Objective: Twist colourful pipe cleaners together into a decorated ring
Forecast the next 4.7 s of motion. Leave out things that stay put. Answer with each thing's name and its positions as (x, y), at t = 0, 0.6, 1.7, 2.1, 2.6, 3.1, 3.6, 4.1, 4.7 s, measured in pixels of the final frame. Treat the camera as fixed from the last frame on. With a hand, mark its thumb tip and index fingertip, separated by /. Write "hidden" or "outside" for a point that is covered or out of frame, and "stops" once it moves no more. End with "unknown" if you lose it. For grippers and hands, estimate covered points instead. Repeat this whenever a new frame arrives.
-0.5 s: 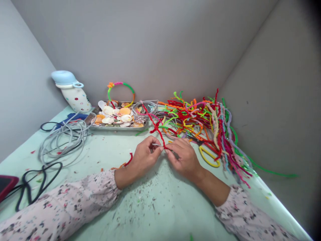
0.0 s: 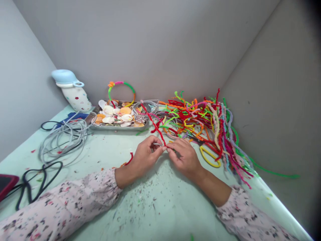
left hand: (165, 147)/(162, 146) (165, 147)/(159, 148) (161, 149)/(157, 150) (164, 148)/(162, 144) (163, 148)/(166, 145) (163, 147)/(165, 144) (162, 147)/(164, 146) (163, 147)/(165, 144) (163, 146)/(163, 146)

